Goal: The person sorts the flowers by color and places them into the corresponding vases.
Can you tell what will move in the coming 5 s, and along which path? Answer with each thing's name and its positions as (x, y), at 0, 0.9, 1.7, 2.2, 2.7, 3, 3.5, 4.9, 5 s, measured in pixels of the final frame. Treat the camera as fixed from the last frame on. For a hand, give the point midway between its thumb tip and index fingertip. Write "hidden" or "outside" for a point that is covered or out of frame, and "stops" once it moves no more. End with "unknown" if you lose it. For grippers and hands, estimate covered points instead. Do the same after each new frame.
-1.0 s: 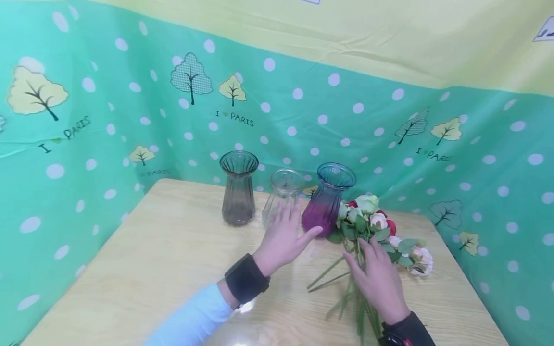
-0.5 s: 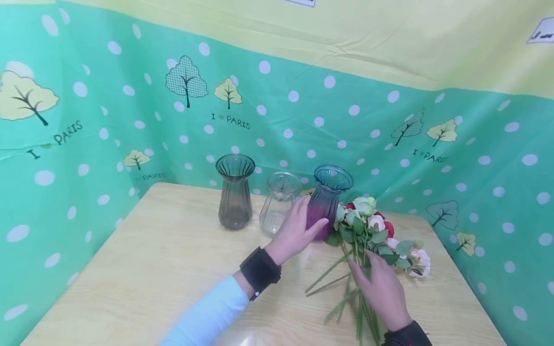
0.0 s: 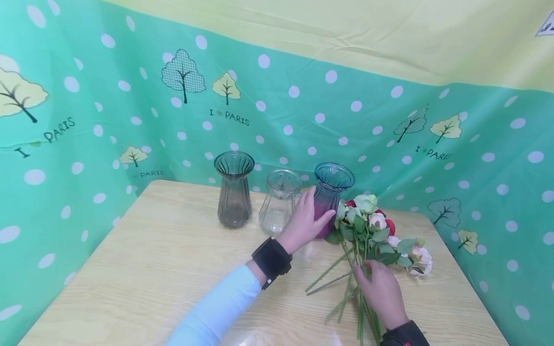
small pale pink rose: (373, 237) (373, 237) (373, 237) (373, 236) (374, 235) (373, 236) (372, 238) (432, 176) (432, 172)
right hand: (359, 267) (364, 273) (368, 269) (371, 260) (374, 256) (381, 252) (368, 250) (427, 173) (425, 169)

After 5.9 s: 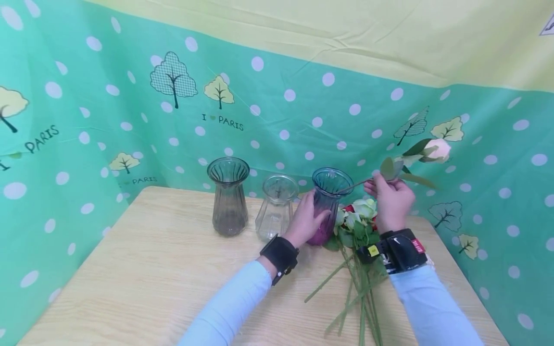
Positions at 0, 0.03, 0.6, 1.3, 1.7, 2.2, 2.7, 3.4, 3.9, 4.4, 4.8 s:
small pale pink rose: (394, 170) (391, 170) (387, 169) (387, 167) (372, 170) (359, 172) (341, 173) stops
right hand: (375, 174) (373, 174) (360, 177) (370, 170) (362, 176) (349, 181) (350, 184) (380, 216) (390, 266) (381, 280) (378, 275)

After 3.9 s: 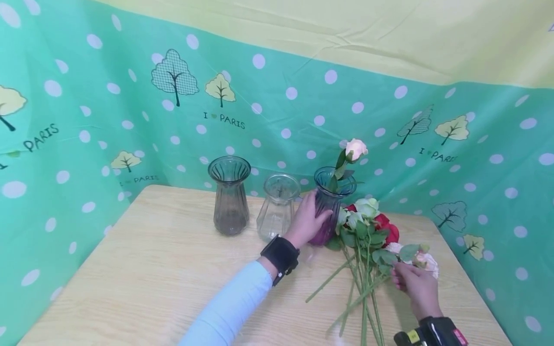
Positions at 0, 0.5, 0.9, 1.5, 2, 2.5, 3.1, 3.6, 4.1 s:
pink multi-bloom flower stem: (398, 261) (398, 261) (397, 262) (397, 258) (414, 230) (455, 191) (470, 183) (455, 174) (446, 166)
right hand: (393, 267) (384, 281) (381, 275) (387, 266) (405, 232) (441, 189) (455, 179) (433, 171) (420, 168)

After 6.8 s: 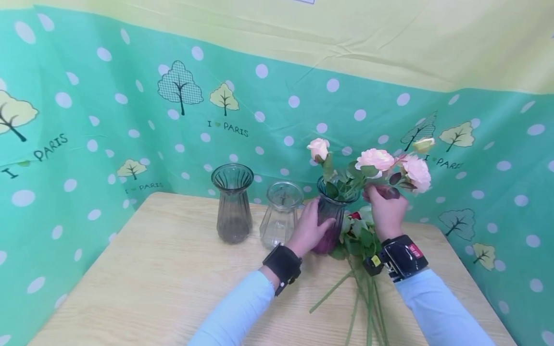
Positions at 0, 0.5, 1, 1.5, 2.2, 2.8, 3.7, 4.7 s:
pale green rose: (369, 237) (369, 237) (369, 237) (369, 237) (369, 237) (369, 237) (373, 241) (410, 226)
left hand: (324, 207) (324, 206) (324, 207) (322, 206) (288, 220) (265, 214) (270, 212) (273, 211)
right hand: (368, 183) (361, 187) (359, 194) (378, 205) (390, 241) (380, 256) (376, 253) (395, 225)

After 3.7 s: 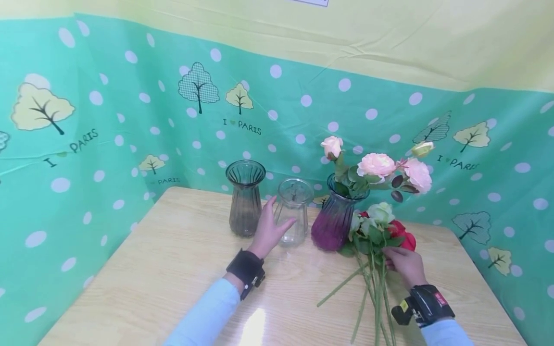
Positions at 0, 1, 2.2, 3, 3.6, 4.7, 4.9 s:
pale green rose: (382, 238) (419, 223) (403, 203) (371, 187) (345, 180) (319, 169) (321, 170)
right hand: (385, 251) (404, 222) (381, 199) (350, 188) (327, 185) (305, 176) (308, 178)

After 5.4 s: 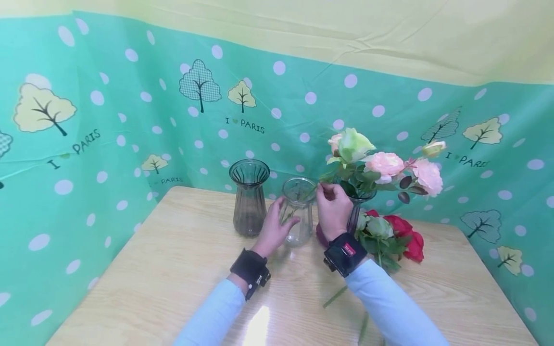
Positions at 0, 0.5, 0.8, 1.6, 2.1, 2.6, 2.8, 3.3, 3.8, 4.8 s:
pale green rose: (379, 249) (379, 249) (379, 249) (379, 249) (378, 249) (391, 245) (399, 244) (422, 223) (436, 215) (391, 186)
right hand: (318, 185) (331, 199) (361, 212) (384, 258) (380, 262) (394, 248) (396, 242) (417, 222) (426, 212) (376, 185)

